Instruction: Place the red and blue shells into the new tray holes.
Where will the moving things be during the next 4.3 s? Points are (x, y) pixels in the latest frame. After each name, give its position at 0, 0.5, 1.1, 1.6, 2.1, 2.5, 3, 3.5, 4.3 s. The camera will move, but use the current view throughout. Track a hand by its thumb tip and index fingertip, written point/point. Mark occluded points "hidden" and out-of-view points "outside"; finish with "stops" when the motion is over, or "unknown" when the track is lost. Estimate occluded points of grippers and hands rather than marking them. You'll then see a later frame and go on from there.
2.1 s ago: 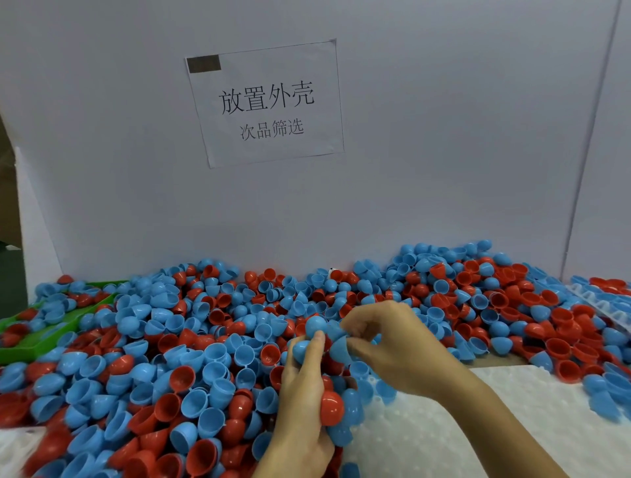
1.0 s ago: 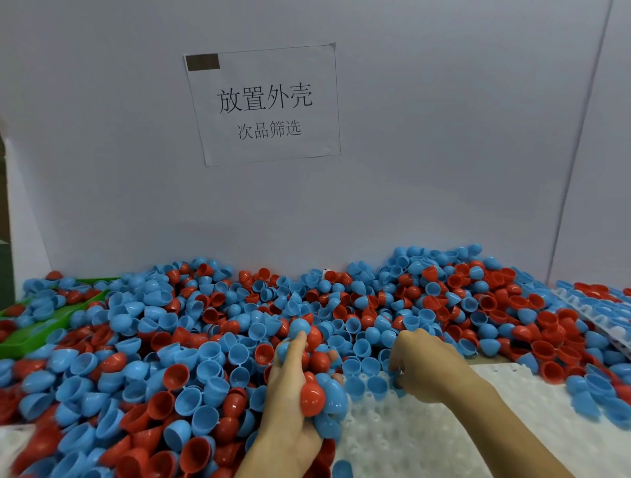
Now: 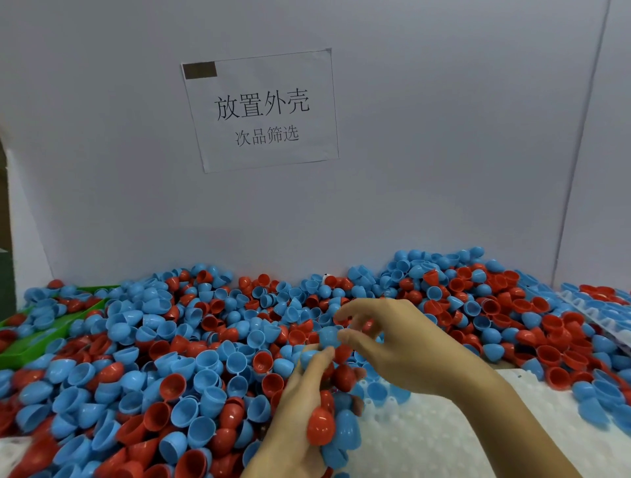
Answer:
handful of red and blue shells: (333, 406) (333, 404) (332, 404) (327, 406) (320, 400) (320, 400) (317, 399) (324, 402) (323, 402)
blue hinged plastic shell: (329, 339) (342, 336) (341, 338) (334, 342) (330, 345) (332, 349) (328, 354) (342, 355) (422, 373)
left hand: (336, 349)/(351, 350) (343, 341)/(349, 347) (340, 352)/(339, 353) (331, 343)/(334, 349) (315, 340)/(322, 347) (323, 344)/(315, 355) (316, 342)/(312, 341) (329, 344)/(323, 353) (328, 347)/(319, 350)
right hand: (336, 329)/(326, 311) (351, 321)/(344, 316) (343, 341)/(330, 308) (335, 351)/(330, 327) (317, 342)/(309, 326) (320, 362)/(313, 332) (330, 344)/(335, 355) (341, 359)/(335, 348) (426, 366)/(419, 371)

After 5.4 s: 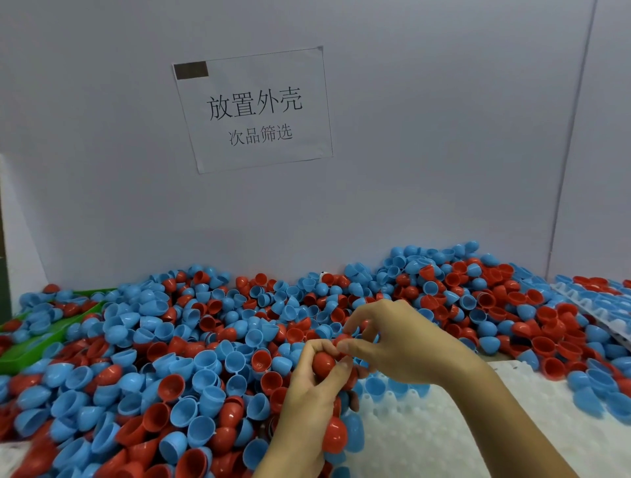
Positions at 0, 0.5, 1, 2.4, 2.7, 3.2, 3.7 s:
handful of red and blue shells: (337, 409) (329, 409) (323, 408) (318, 402) (322, 404) (331, 409) (325, 403)
red hinged plastic shell: (340, 348) (342, 336) (334, 335) (332, 332) (333, 341) (352, 345) (439, 351)
left hand: (351, 358)/(344, 359) (328, 345)/(331, 353) (347, 359)/(328, 350) (323, 339)/(322, 332) (330, 348)/(320, 358) (348, 357)/(332, 363) (338, 353)/(325, 358)
right hand: (334, 340)/(338, 333) (341, 322)/(336, 308) (330, 320)/(316, 306) (331, 322)/(325, 320) (331, 340)/(323, 323) (354, 340)/(343, 340) (443, 346)/(433, 347)

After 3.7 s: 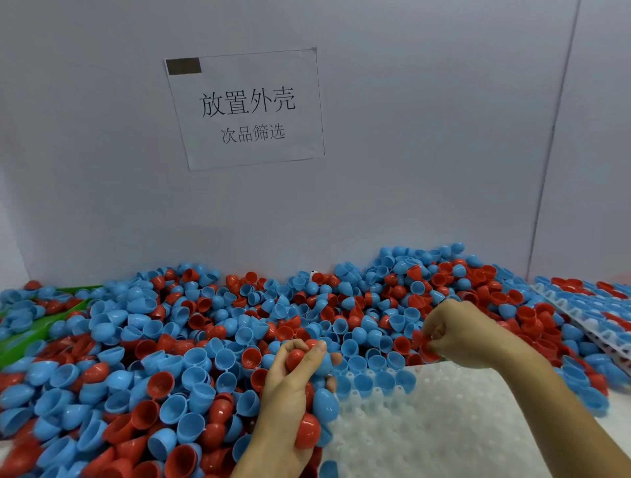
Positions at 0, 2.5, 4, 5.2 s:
handful of red and blue shells: (314, 398) (322, 409) (311, 401) (311, 399)
red hinged plastic shell: (425, 348) hidden hidden (421, 369)
red hinged plastic shell: hidden (351, 328) (359, 316) (441, 368)
blue hinged plastic shell: hidden (328, 365) (318, 365) (312, 364)
red hinged plastic shell: hidden (313, 425) (299, 417) (300, 415)
left hand: (328, 350)/(314, 355) (330, 361)/(334, 349) (316, 341)/(331, 342) (308, 342)/(323, 348)
right hand: (428, 343)/(419, 344) (357, 315)/(353, 306) (348, 321)/(352, 319) (447, 360)/(435, 363)

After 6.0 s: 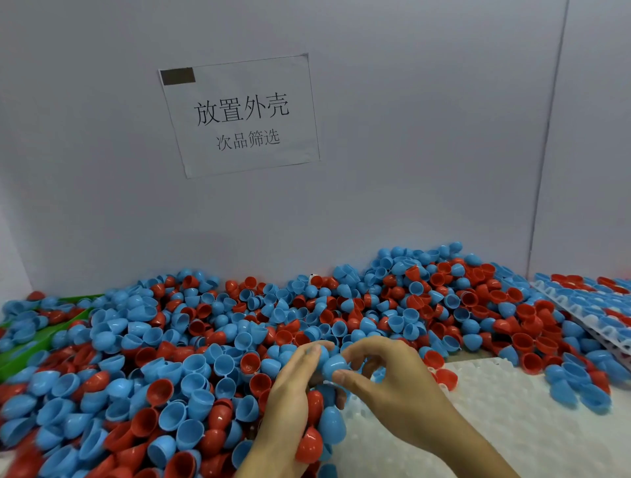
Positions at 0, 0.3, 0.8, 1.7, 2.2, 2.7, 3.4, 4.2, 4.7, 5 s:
handful of red and blue shells: (319, 419) (319, 422) (322, 427) (325, 435) (322, 424) (311, 418) (312, 419) (307, 416) (321, 417) (325, 425)
blue hinged plastic shell: (330, 366) (340, 345) (339, 353) (348, 365) (373, 333) (462, 351) (460, 365) stops
blue hinged plastic shell: hidden hidden hidden hidden (335, 424) (323, 410) (324, 411) (318, 405) (332, 393) (343, 372)
red hinged plastic shell: (312, 429) (312, 428) (314, 435) (317, 444) (314, 430) (303, 423) (304, 424) (301, 420) (317, 417) (323, 432)
left hand: (318, 343)/(340, 350) (321, 340)/(340, 350) (330, 353)/(351, 348) (345, 359)/(338, 372) (326, 357)/(336, 363) (304, 392)/(321, 364) (306, 392)/(324, 365) (304, 392)/(316, 370) (326, 357)/(340, 368) (339, 359)/(345, 367)
right hand: (330, 369)/(337, 365) (341, 365)/(344, 361) (342, 358)/(340, 350) (338, 365)/(337, 344) (371, 332)/(373, 341) (465, 351)/(462, 353) (464, 360)/(447, 348) (316, 425)/(303, 383) (337, 380)/(321, 370) (357, 357)/(345, 361)

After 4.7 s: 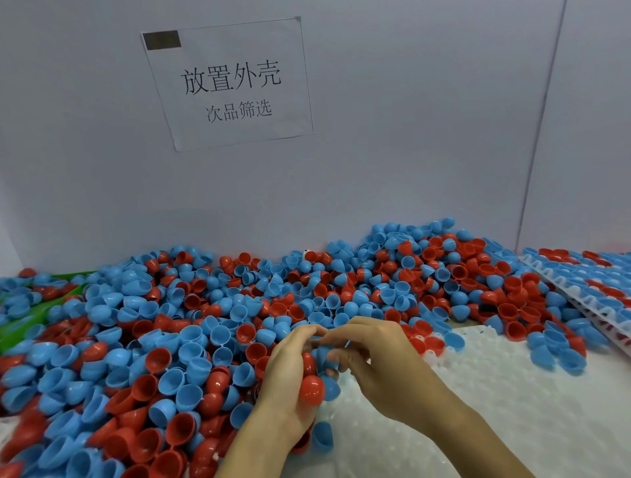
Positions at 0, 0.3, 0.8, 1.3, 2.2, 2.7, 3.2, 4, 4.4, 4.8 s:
handful of red and blue shells: (314, 380) (319, 387) (317, 402) (316, 401) (315, 391) (311, 386) (307, 381) (318, 371) (328, 379) (332, 380)
blue hinged plastic shell: (325, 357) (336, 338) (346, 326) (349, 327) (466, 322) (467, 326) stops
red hinged plastic shell: (311, 380) (317, 394) (316, 407) (315, 407) (312, 399) (309, 391) (305, 388) (336, 343) (359, 338) (360, 338)
blue hinged plastic shell: hidden hidden hidden hidden hidden hidden hidden (316, 378) (328, 379) (332, 380)
left hand: (320, 326)/(333, 335) (332, 327)/(338, 334) (351, 336)/(352, 325) (348, 334)/(354, 330) (340, 333)/(341, 331) (328, 324)/(334, 328) (321, 324)/(322, 326) (331, 318)/(347, 328) (353, 327)/(358, 343) (362, 338)/(360, 342)
right hand: (330, 346)/(315, 337) (349, 325)/(338, 328) (357, 330)/(358, 325) (345, 335)/(338, 318) (466, 318)/(456, 316) (467, 334)/(454, 324) (403, 311)/(391, 294) (342, 339)/(327, 326) (367, 322)/(361, 319) (349, 344)/(349, 321)

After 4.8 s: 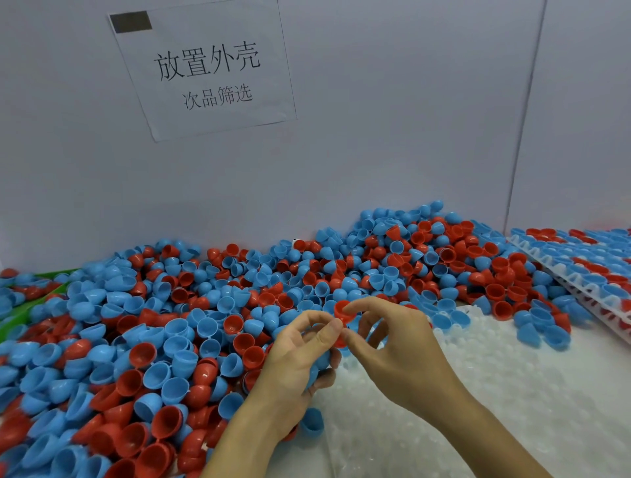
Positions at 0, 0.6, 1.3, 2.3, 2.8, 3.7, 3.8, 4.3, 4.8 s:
handful of red and blue shells: (317, 367) (317, 361) (315, 360) (301, 355) hidden hidden hidden hidden hidden
red hinged plastic shell: (342, 323) (410, 281) (469, 304) stops
blue hinged plastic shell: (317, 367) (317, 361) (315, 360) (301, 355) (311, 341) (325, 314) (327, 316) (334, 327) (329, 380)
left hand: (346, 323)/(346, 328) (338, 319)/(338, 323) (334, 318)/(334, 323) (308, 341)/(318, 319) (305, 331)/(321, 307) (312, 304)/(319, 297) (318, 309)/(319, 300) (294, 300)/(301, 299) (266, 309)/(276, 305)
right hand: (334, 330)/(334, 307) (412, 280)/(404, 274) (477, 307)/(458, 307) (439, 287)/(409, 268) (299, 351)/(294, 325) (331, 316)/(336, 316) (329, 321)/(333, 308) (330, 323)/(324, 316) (337, 364)/(332, 361)

